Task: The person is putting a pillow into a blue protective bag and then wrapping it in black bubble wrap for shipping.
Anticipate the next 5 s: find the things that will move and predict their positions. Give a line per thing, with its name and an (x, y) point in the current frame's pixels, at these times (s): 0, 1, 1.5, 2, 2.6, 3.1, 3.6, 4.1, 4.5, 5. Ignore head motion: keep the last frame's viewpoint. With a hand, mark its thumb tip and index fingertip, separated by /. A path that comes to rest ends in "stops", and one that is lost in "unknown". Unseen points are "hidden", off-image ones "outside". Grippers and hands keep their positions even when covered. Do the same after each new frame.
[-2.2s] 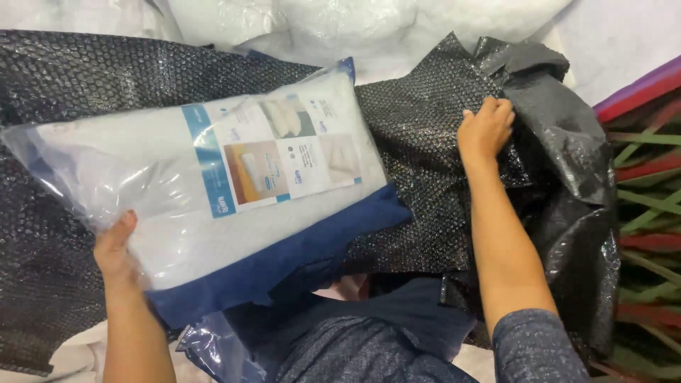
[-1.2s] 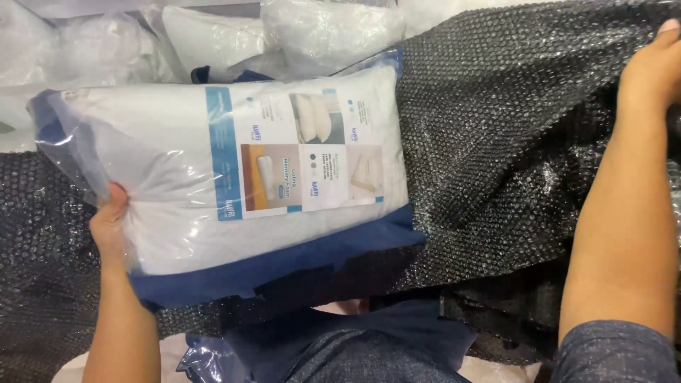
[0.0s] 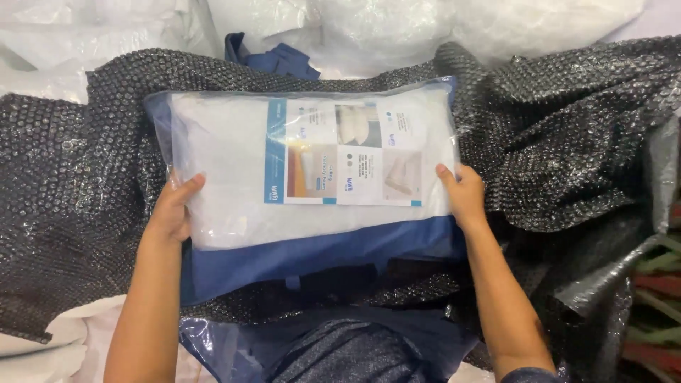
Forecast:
white pillow in blue and clear bag: (317, 186) (330, 190) (329, 190) (324, 188) (327, 189) (257, 178) (238, 158) (221, 196) stops
long black bubble wrap sheet: (319, 239) (489, 188) (490, 192) (499, 202) (497, 199) (367, 181) (346, 184) (307, 188) (279, 191) (169, 213)
left hand: (204, 175)/(199, 162) (209, 172)/(194, 158) (228, 192)/(196, 164) (232, 182)/(196, 158) (234, 180)/(205, 150) (325, 172)/(318, 161) (291, 162)/(276, 143) (237, 201)/(224, 183) (51, 297)/(27, 326) (51, 319)/(56, 320)
right hand: (439, 168)/(447, 170) (599, 179)/(669, 180) (611, 190)/(636, 193) outside (449, 218)/(442, 194) (341, 269)/(343, 221) (381, 245)/(397, 211) (362, 223)/(380, 189) (341, 230)/(339, 190) (329, 227)/(327, 194)

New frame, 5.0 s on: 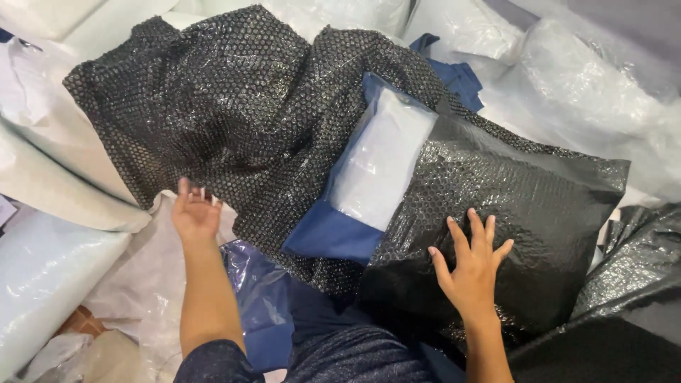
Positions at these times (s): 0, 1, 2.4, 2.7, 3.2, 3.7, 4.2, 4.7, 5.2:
long black bubble wrap sheet: (309, 160) (313, 157) (436, 205) (477, 219) (473, 230) (480, 233) (484, 237) (443, 224) (446, 219)
left hand: (180, 187)/(182, 189) (277, 166)/(292, 154) (478, 361)/(511, 341) (457, 279)/(480, 265) (402, 109)/(386, 83) (486, 89)/(498, 52) (428, 184)/(437, 147) (336, 152)/(318, 138) (370, 176)/(344, 142)
right hand: (431, 248)/(448, 220) (438, 241)/(453, 220) (539, 265)/(600, 246) outside (663, 377)/outside outside (577, 315)/(615, 300) (545, 290)/(577, 286) (542, 267)/(552, 267)

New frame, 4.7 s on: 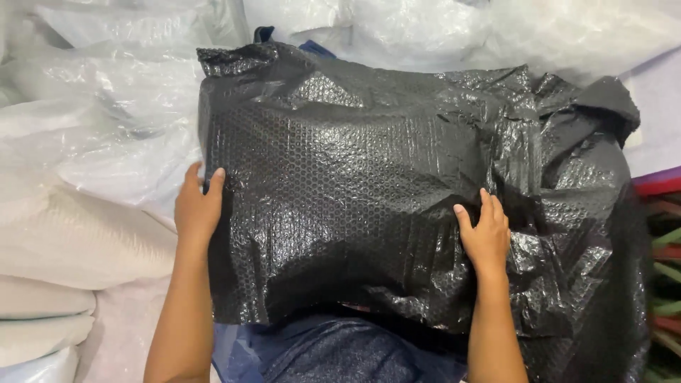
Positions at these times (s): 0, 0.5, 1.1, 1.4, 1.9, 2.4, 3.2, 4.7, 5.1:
white pillow in blue and clear bag: (242, 156) (242, 156) (242, 156) (242, 156) (242, 156) (242, 156) (286, 149) (275, 171) (285, 173)
long black bubble wrap sheet: (351, 191) (353, 186) (333, 164) (316, 153) (314, 161) (321, 171) (443, 172) (462, 184) (459, 183)
left hand: (223, 170)/(202, 164) (259, 179)/(226, 158) (225, 153)/(173, 128) (351, 214)/(307, 138) outside (5, 242)/outside (184, 135)/(181, 128) (145, 169)/(144, 165) (169, 162)/(161, 154)
right hand: (457, 208)/(481, 193) (450, 189)/(461, 186) (452, 173)/(471, 171) (373, 133)/(386, 122) (351, 174)/(364, 145) (415, 160)/(416, 157) (565, 153)/(560, 146) (649, 209)/(640, 203) (474, 174)/(522, 145)

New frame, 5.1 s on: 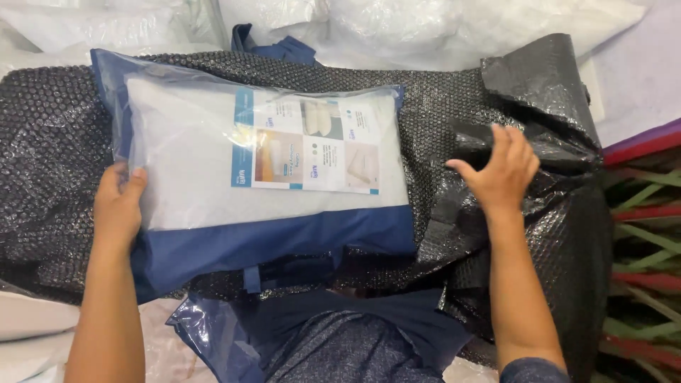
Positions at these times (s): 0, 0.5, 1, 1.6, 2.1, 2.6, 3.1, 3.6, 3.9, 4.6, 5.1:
white pillow in blue and clear bag: (264, 176) (260, 177) (237, 179) (124, 137) (91, 115) (67, 171) stops
long black bubble wrap sheet: (442, 170) (453, 178) (399, 164) (292, 161) (248, 177) (249, 172) (244, 173) (198, 183) (206, 179) (176, 186) (260, 167)
left hand: (138, 177)/(129, 168) (133, 184)/(88, 158) (315, 151)/(346, 168) (204, 168)/(192, 136) (150, 192)/(143, 171) (138, 120)/(135, 131) (126, 132)/(120, 124) outside outside outside (422, 147)/(429, 92)
right hand: (455, 160)/(500, 128) (617, 189)/(618, 174) (413, 289)/(388, 250) (327, 211)/(335, 170) (310, 213)/(311, 178) (317, 149)/(328, 118) (303, 157)/(308, 122) (258, 189)/(229, 159) (230, 213)/(210, 177) (218, 235)/(201, 183) (296, 159)/(299, 154)

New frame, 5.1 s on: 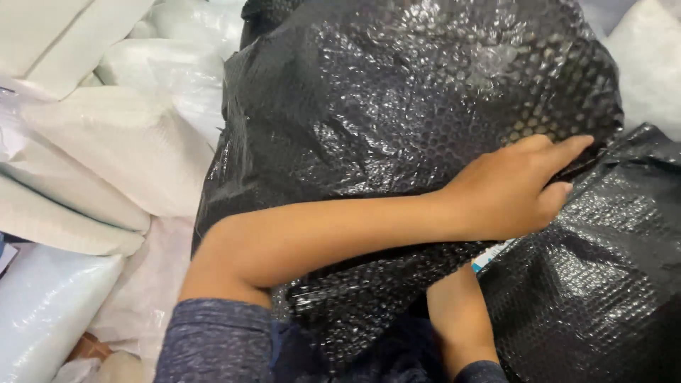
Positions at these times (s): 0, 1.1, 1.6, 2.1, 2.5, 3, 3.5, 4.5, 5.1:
white pillow in blue and clear bag: (240, 114) (240, 114) (240, 114) (240, 114) (264, 94) (309, 135) (320, 156) (337, 151) hidden
long black bubble wrap sheet: (383, 160) (363, 171) (356, 164) (313, 166) (328, 163) (371, 174) (409, 188) (439, 189) (368, 175)
left hand: (555, 188)/(578, 139) (445, 206)/(450, 175) (267, 135)/(259, 117) unknown
right hand: (399, 166)/(402, 163) (512, 183)/(513, 182) (451, 169)/(455, 151) (458, 166)/(482, 158) (501, 189)/(506, 191) (581, 201)/(577, 200) (630, 219)/(616, 229) (492, 178)/(496, 173) (441, 204)/(467, 176)

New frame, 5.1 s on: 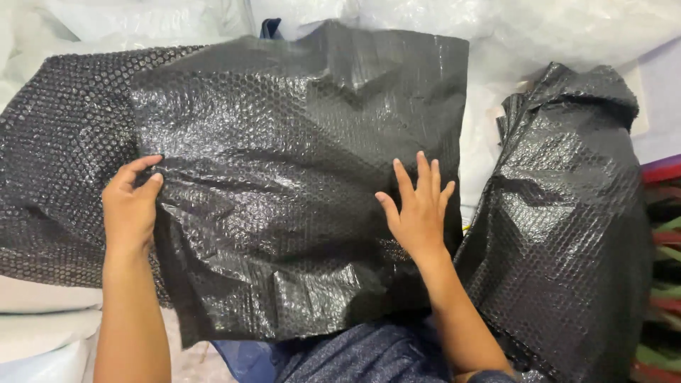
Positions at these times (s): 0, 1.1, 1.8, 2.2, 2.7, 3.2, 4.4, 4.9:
long black bubble wrap sheet: (298, 186) (239, 182) (203, 190) (220, 191) (286, 179) (319, 173) (314, 173) (304, 169)
left hand: (160, 180)/(158, 156) (148, 296)/(174, 296) outside (76, 359)/outside (336, 285)/(361, 256) (361, 333)/(375, 274) (145, 61)/(148, 56) (142, 38)/(149, 36)
right hand: (379, 196)/(397, 163) (232, 226)/(200, 199) (222, 227)/(205, 198) (222, 191)/(209, 178) (387, 212)/(387, 129) (442, 201)/(445, 183) (461, 140)/(463, 139) (460, 116)/(453, 123)

